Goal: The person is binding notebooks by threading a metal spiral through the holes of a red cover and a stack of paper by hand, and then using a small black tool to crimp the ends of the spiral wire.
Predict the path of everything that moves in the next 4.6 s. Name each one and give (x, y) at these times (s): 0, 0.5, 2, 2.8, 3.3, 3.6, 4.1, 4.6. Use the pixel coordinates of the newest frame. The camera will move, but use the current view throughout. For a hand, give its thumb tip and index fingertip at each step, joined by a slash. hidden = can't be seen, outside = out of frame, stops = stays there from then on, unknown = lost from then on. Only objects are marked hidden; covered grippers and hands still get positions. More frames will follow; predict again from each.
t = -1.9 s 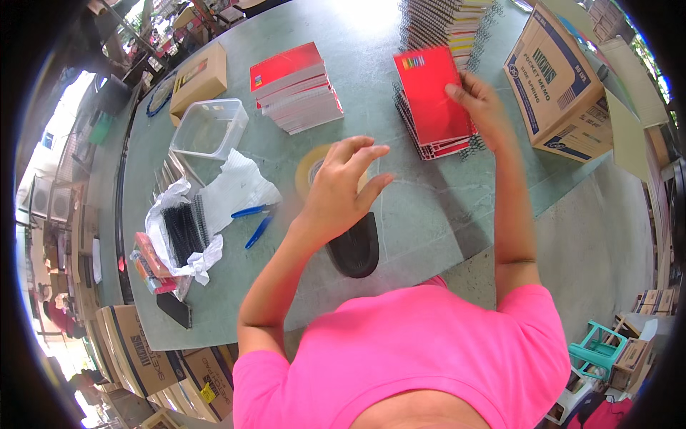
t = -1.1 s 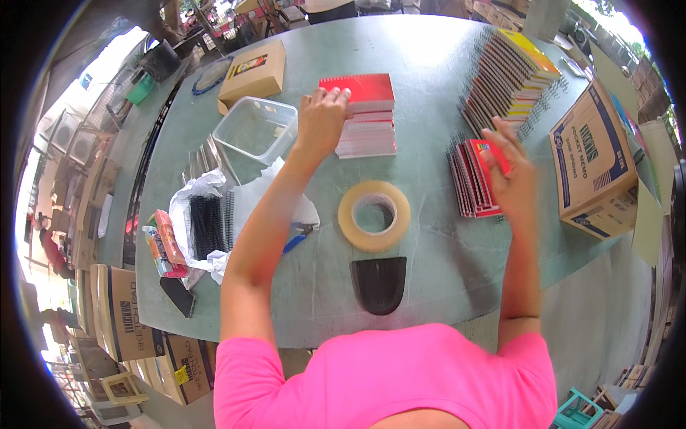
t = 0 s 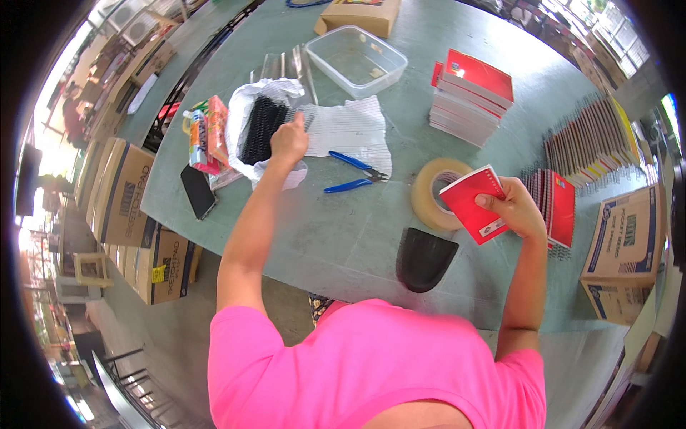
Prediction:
red pocket notebook: (477, 204) (466, 156) (461, 170) (471, 177) (467, 171) (463, 175) (462, 171) (481, 176)
black rounded tool: (424, 258) (424, 258) (424, 258) (424, 258) (423, 147) (417, 176) (437, 165) (463, 179)
black wire spiral: (298, 121) (362, 112) (400, 157) (392, 153) (398, 137) (396, 137) (438, 154) (434, 153)
left hand: (302, 131)/(298, 125) (380, 115)/(378, 111) (409, 163)/(406, 156) (425, 208)/(420, 186) (409, 151)/(414, 119) (406, 172)/(420, 143) (425, 167)/(443, 144) (448, 171)/(468, 153)
right hand: (474, 198)/(470, 195) (465, 161)/(467, 152) (441, 158)/(439, 144) (439, 160)/(442, 153) (470, 179)/(466, 166) (459, 179)/(458, 164) stops

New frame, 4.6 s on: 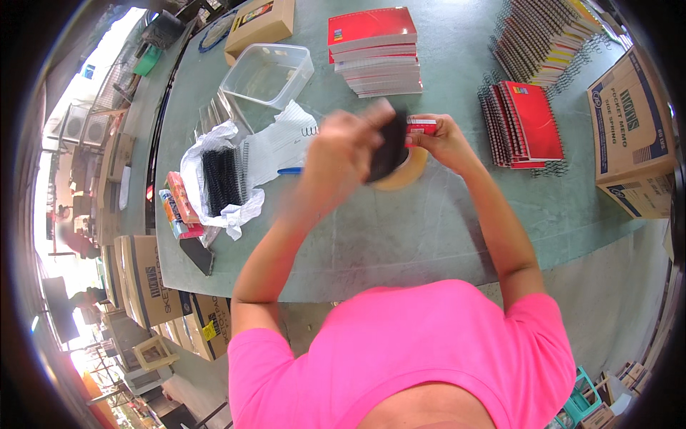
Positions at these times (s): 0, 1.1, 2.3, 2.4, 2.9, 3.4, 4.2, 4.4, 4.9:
red pocket notebook: (413, 128) (393, 136) (534, 111) (537, 116) stops
red pocket notebook: (371, 26) (371, 26) (371, 26) (371, 26) (373, 27) (377, 26) (421, 3) (420, 92) (386, 124)
black rounded tool: (386, 145) (403, 219) stops
black wire spiral: (359, 128) (384, 128) (517, 115) (518, 114) (518, 114) (518, 114) hidden hidden hidden
left hand: (372, 142)/(382, 113) (428, 137)/(425, 124) (416, 130)/(419, 116) (386, 75)/(387, 65) (360, 50)/(357, 39) (362, 51)/(358, 39) (381, 31)/(377, 27) (385, 117)/(388, 111) (255, 156)/(247, 158)
right hand: (403, 139)/(396, 127) (415, 142)/(410, 139) (518, 148)/(524, 120) (520, 145)/(525, 120) (486, 127)/(485, 102) (461, 143)/(457, 123) (469, 77)/(472, 52) (424, 86)/(419, 83) (384, 128)/(392, 118)

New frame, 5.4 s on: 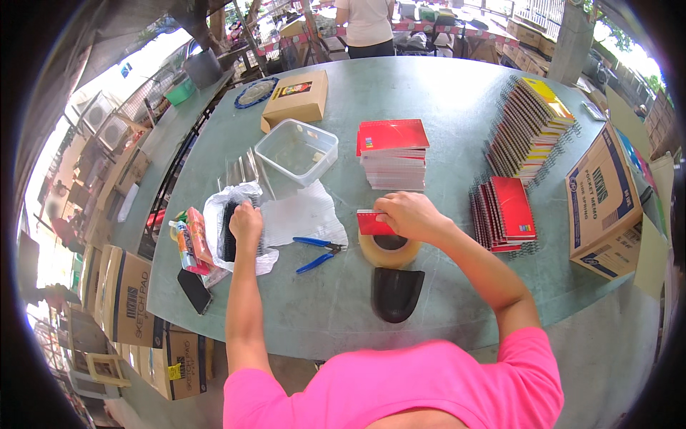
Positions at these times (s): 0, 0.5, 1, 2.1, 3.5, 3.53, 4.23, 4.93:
red pocket notebook: (387, 222) (381, 218) (381, 216) (387, 214) (392, 222) (392, 221) (403, 222) (420, 224)
black rounded tool: (397, 294) (397, 294) (397, 294) (397, 294) (337, 205) (344, 213) (373, 226) (397, 237)
black wire spiral: (251, 204) (341, 222) (341, 222) (317, 216) (348, 216) (348, 215) (362, 221) (362, 217)
left hand: (255, 210)/(247, 211) (343, 232)/(345, 213) (353, 219)/(347, 212) (365, 226)/(354, 218) (328, 203)/(327, 176) (339, 221)/(342, 197) (359, 226)/(367, 202) (381, 224)/(390, 204)
right hand: (378, 216)/(377, 209) (377, 214)/(374, 205) (385, 218)/(371, 206) (369, 212)/(369, 200) (408, 220)/(405, 206) (407, 220)/(404, 206) (401, 225)/(397, 217) (403, 233)/(396, 223)

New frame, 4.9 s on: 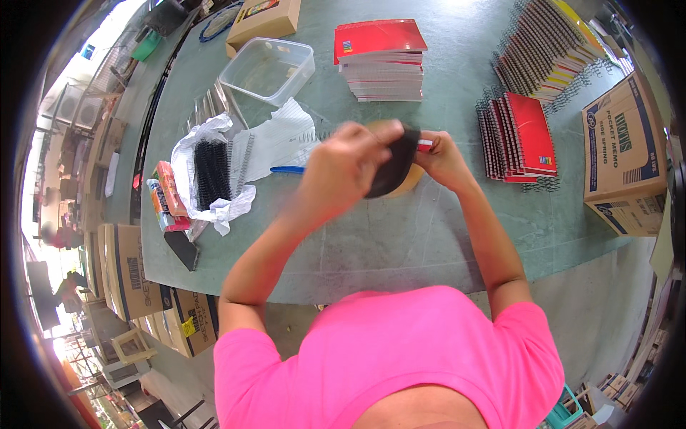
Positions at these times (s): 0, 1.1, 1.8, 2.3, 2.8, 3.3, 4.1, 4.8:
red pocket notebook: (420, 144) (364, 147) (433, 119) (532, 124) (537, 133) stops
red pocket notebook: (379, 38) (379, 38) (379, 38) (379, 38) (379, 34) (422, 115) (389, 138) (385, 138)
black rounded tool: (391, 162) (383, 225) stops
black wire spiral: (348, 136) (364, 138) (465, 125) (550, 128) hidden hidden hidden hidden
black wire spiral: (244, 161) (244, 161) (244, 161) (244, 161) (244, 161) (244, 161) (296, 135) (331, 148)
left hand: (369, 147)/(380, 121) (420, 151)/(424, 142) (442, 182)/(442, 155) (409, 177)/(410, 165) (369, 49)/(367, 40) (339, 128)/(339, 126) (302, 145)/(298, 123) (342, 137)/(342, 145)
right hand: (399, 154)/(391, 142) (413, 151)/(404, 149) (451, 126)/(449, 108) (546, 128)/(548, 117) (539, 118)/(547, 96) (413, 105)/(413, 99) (378, 131)/(370, 124) (380, 133)/(361, 126)

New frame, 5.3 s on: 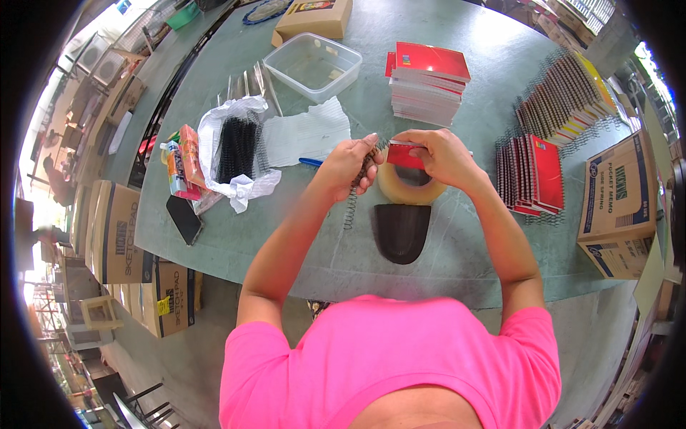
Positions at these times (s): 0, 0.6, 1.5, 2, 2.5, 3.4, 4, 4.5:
red pocket notebook: (418, 156) (422, 161) (418, 163) (424, 160) (431, 163) (414, 159) (427, 164) (423, 162)
black rounded tool: (402, 232) (402, 232) (409, 244) (368, 149) (388, 137) (419, 210) (407, 234) (407, 234)
black wire spiral: (357, 184) (361, 154) (368, 141) (374, 139) (386, 147) (396, 146) (409, 153) (403, 154)
left hand: (374, 135)/(376, 159) (370, 147)/(367, 141) (401, 238)/(393, 215) (357, 158)/(353, 131) (381, 150)/(390, 124) (414, 200)/(429, 178) (414, 169)/(417, 152) (410, 167)/(408, 152)
right hand: (415, 152)/(397, 141) (396, 143)/(399, 132) (396, 152)/(395, 140) (431, 160)/(426, 147) (433, 167)/(428, 155) (425, 167)/(421, 152) (441, 173)/(438, 161) (433, 164)/(433, 159)

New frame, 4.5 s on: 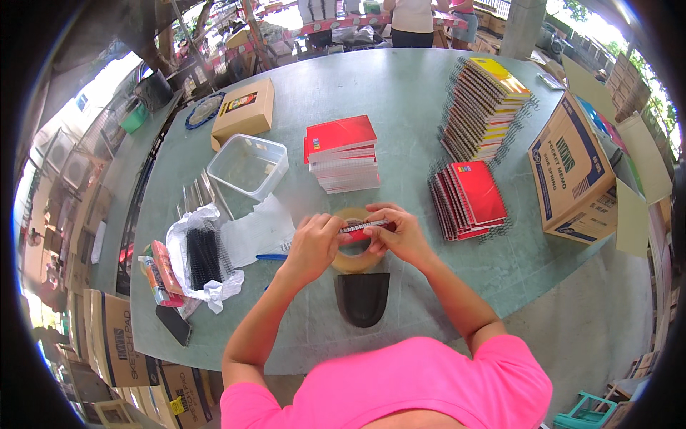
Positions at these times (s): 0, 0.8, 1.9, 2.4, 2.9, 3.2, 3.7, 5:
black wire spiral: (337, 230) (326, 224) (329, 226) (331, 228) (336, 223) (344, 224) (351, 224) (353, 232)
left hand: (346, 239)/(341, 226) (350, 230)/(345, 220) (353, 231)/(347, 218) (353, 234)/(349, 220) (352, 232)/(353, 220) (356, 232)/(355, 218) (369, 227)/(373, 216) (375, 235)/(376, 229)
right hand: (366, 229)/(366, 224) (366, 224)/(364, 222) (364, 227)/(361, 221) (366, 229)/(362, 221) (369, 229)/(362, 224) (375, 227)/(368, 220) (381, 230)/(377, 227) (377, 236)/(376, 231)

